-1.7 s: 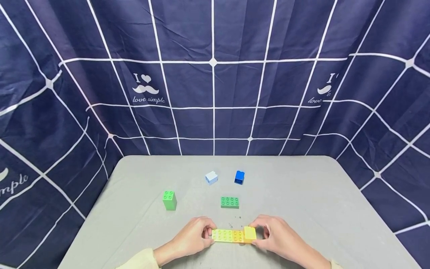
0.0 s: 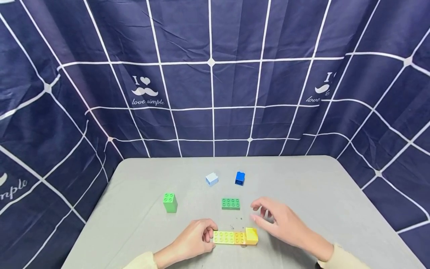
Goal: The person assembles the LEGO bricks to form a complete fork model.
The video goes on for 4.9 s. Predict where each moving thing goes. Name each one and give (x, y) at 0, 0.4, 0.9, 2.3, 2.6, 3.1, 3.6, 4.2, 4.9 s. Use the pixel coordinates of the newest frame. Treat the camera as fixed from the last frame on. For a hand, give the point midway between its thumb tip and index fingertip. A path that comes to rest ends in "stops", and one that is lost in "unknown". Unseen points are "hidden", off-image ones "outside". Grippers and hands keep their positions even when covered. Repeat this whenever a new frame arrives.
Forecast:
right hand: (258, 216) (259, 200) (256, 190) (247, 176) (248, 177) (248, 181) (248, 181) (247, 185) (250, 186)

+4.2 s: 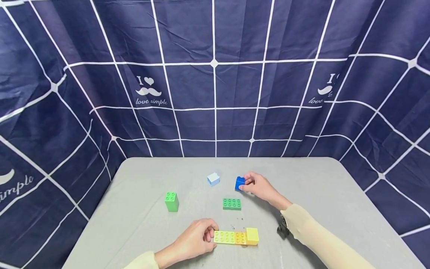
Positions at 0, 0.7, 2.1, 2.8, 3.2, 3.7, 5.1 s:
dark blue LEGO brick: (240, 184) (243, 185) (245, 193) (244, 201) (242, 207) (240, 216) (237, 234)
right hand: (248, 186) (251, 186) (253, 194) (252, 201) (251, 207) (249, 216) (243, 239)

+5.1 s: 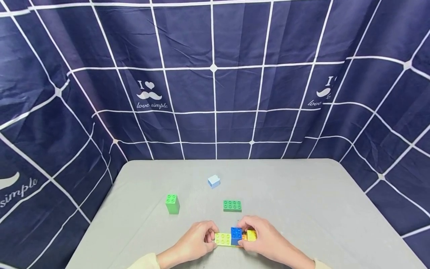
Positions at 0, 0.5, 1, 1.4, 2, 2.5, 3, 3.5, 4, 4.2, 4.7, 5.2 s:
left hand: (222, 244) (223, 244) (223, 245) (222, 242) (218, 219) (216, 201) (218, 191) (219, 184) stops

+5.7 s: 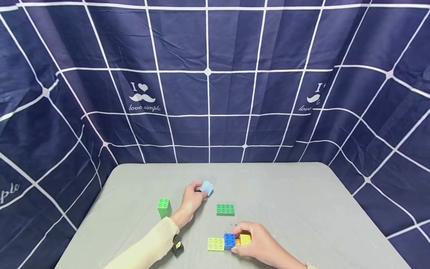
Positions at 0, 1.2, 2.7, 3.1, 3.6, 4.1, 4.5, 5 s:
light blue LEGO brick: (207, 188) (209, 196) (208, 218) (211, 223) (213, 232) (212, 236) (213, 239) (213, 240)
left hand: (212, 190) (215, 199) (212, 221) (216, 226) (218, 236) (218, 240) (219, 244) (218, 248)

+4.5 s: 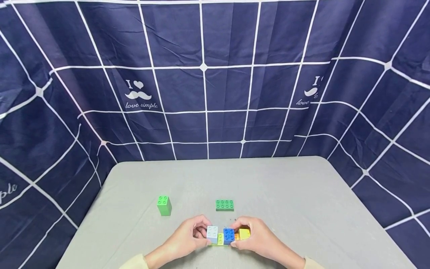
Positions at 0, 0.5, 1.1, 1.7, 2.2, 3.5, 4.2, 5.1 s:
lime, orange and yellow LEGO plate assembly: (229, 239) (229, 239) (229, 239) (229, 239) (229, 239) (230, 238) (228, 226) (228, 211)
dark blue LEGO brick: (229, 235) (229, 236) (229, 236) (229, 236) (229, 236) (230, 234) (228, 222) (227, 207)
light blue LEGO brick: (212, 235) (212, 236) (213, 236) (213, 236) (213, 236) (213, 234) (212, 221) (212, 206)
left hand: (218, 239) (217, 243) (219, 241) (220, 241) (220, 241) (218, 243) (221, 229) (221, 213)
right hand: (236, 241) (237, 241) (237, 241) (237, 241) (240, 241) (248, 243) (247, 230) (241, 215)

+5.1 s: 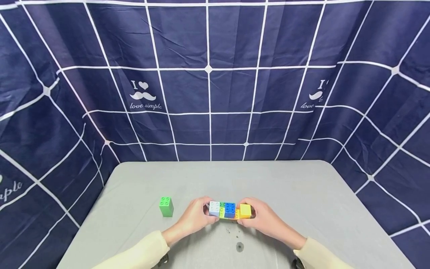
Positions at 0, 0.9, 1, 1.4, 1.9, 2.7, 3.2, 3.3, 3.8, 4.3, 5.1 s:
lime, orange and yellow LEGO plate assembly: (230, 214) (228, 205) stops
dark blue LEGO brick: (230, 210) (228, 202) stops
left hand: (223, 216) (224, 209) (223, 209) (224, 209) (226, 209) (226, 210) (227, 210) (227, 209) (226, 210) (220, 210) (206, 219)
right hand: (244, 217) (244, 210) (244, 210) (243, 210) (242, 211) (242, 211) (243, 211) (242, 211) (235, 207) stops

